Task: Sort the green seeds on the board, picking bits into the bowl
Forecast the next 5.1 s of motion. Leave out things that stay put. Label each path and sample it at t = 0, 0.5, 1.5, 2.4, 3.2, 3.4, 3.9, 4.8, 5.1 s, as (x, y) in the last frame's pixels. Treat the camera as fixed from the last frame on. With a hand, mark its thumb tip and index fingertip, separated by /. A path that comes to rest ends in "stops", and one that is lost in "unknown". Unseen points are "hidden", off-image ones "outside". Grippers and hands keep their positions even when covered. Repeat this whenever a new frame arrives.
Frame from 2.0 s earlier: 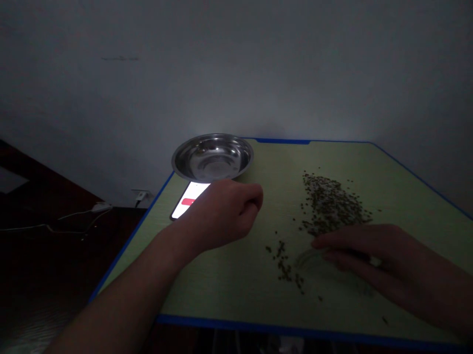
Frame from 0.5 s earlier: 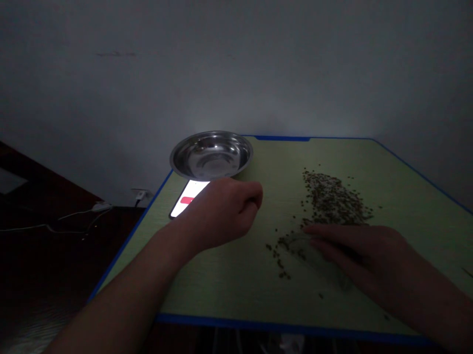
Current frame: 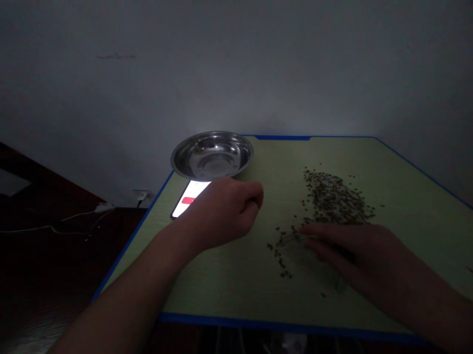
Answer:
clear plastic protractor: (310, 259) (322, 272) (326, 266) (328, 267) (313, 259) (311, 243) (291, 231) (298, 252) (303, 263)
right hand: (316, 238)/(295, 235) (327, 257)/(303, 251) (323, 249)/(305, 249) (323, 248)/(308, 247) (313, 239)/(301, 242) (313, 226)/(304, 227) (282, 216)/(279, 219) (290, 238)/(291, 244) (294, 246)/(295, 252)

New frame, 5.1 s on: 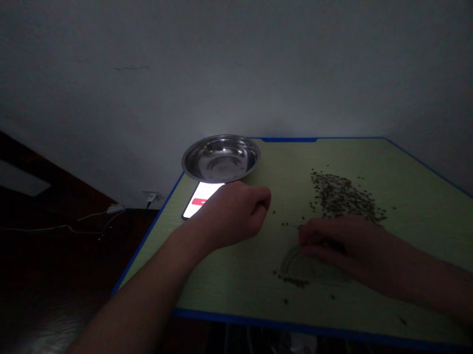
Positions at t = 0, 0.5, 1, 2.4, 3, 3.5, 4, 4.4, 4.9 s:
clear plastic protractor: (312, 264) (297, 256) (301, 286) (425, 285) (361, 306) (467, 285) (405, 287) (405, 287) (393, 289)
right hand: (302, 246)/(304, 253) (292, 240)/(291, 244) (290, 267)/(288, 274) (409, 259)/(403, 263) (349, 280)/(346, 291) outside/(465, 263) (402, 261)/(393, 263) (409, 266)/(397, 267) (396, 268)/(383, 270)

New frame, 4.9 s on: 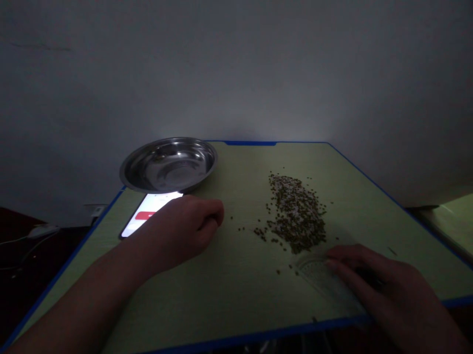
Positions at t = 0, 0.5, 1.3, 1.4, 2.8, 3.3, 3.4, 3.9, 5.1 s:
clear plastic protractor: (330, 281) (322, 260) (310, 260) (321, 261) (290, 309) (310, 270) (305, 267) (302, 275) (299, 296)
right hand: (331, 262)/(323, 264) (324, 241)/(320, 241) (314, 241)/(309, 240) (322, 244)/(317, 243) (294, 290)/(284, 298) (311, 249)/(308, 247) (303, 246)/(300, 244) (301, 253)/(297, 255) (307, 276)/(297, 278)

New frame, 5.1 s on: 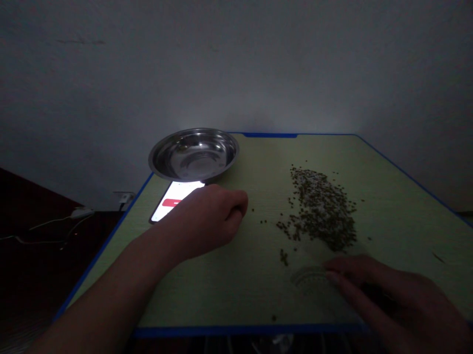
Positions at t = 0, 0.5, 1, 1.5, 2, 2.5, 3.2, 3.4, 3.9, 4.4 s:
clear plastic protractor: (327, 292) (334, 269) (310, 256) (289, 280) (291, 303) (250, 257) (355, 196) (386, 233) (328, 240) (367, 248)
pile of green seeds and white grains: (323, 208) (323, 208) (323, 208) (323, 208) (323, 208) (323, 208) (323, 208) (323, 208) (314, 209) (307, 207)
left hand: (235, 213)/(234, 223) (234, 213)/(235, 223) (235, 213)/(234, 223) (235, 214)/(234, 223) (234, 214)/(234, 224) (228, 206)/(229, 217) (228, 208)/(226, 219) (229, 209)/(226, 220) (228, 209)/(226, 218) (231, 212)/(229, 221)
right hand: (337, 273)/(323, 274) (339, 246)/(331, 248) (313, 235)/(302, 230) (286, 259)/(280, 266) (286, 285)/(283, 298) (259, 248)/(258, 252) (353, 180)/(353, 190) (384, 211)/(385, 220) (327, 215)/(322, 211) (370, 232)/(356, 225)

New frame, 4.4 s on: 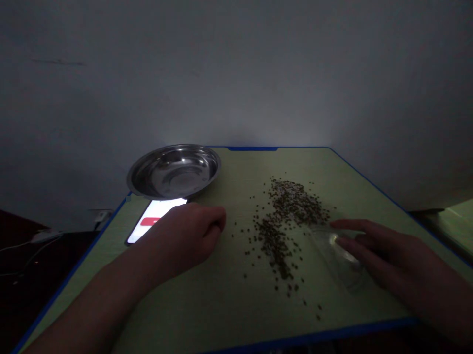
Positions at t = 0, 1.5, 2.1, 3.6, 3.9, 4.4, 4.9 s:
clear plastic protractor: (338, 256) (272, 256) (301, 226) (264, 243) (302, 253) (303, 278) (294, 273)
pile of green seeds and white grains: (286, 218) (294, 210) (295, 219) (293, 211) stops
right hand: (339, 240)/(330, 234) (272, 236)/(256, 236) (295, 203)/(288, 197) (252, 233)/(252, 236) (293, 240)/(289, 244) (299, 265)/(291, 273) (291, 253)/(282, 258)

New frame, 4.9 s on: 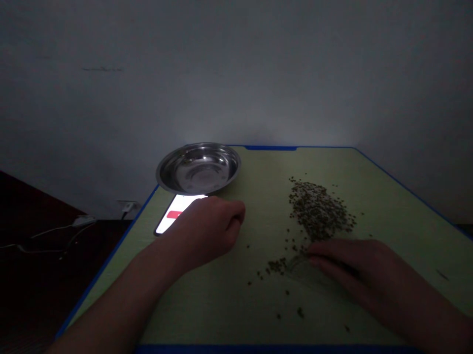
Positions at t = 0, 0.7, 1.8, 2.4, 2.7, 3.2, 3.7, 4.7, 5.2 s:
clear plastic protractor: (316, 277) (307, 271) (261, 258) (277, 304) (283, 322) (285, 324) (242, 330) (328, 304) (320, 320)
right hand: (314, 256)/(303, 260) (304, 249)/(296, 254) (251, 243)/(255, 247) (262, 286)/(265, 291) (267, 305)/(271, 312) (271, 304)/(274, 313) (223, 314)/(242, 312) (314, 282)/(318, 299) (317, 303)/(312, 315)

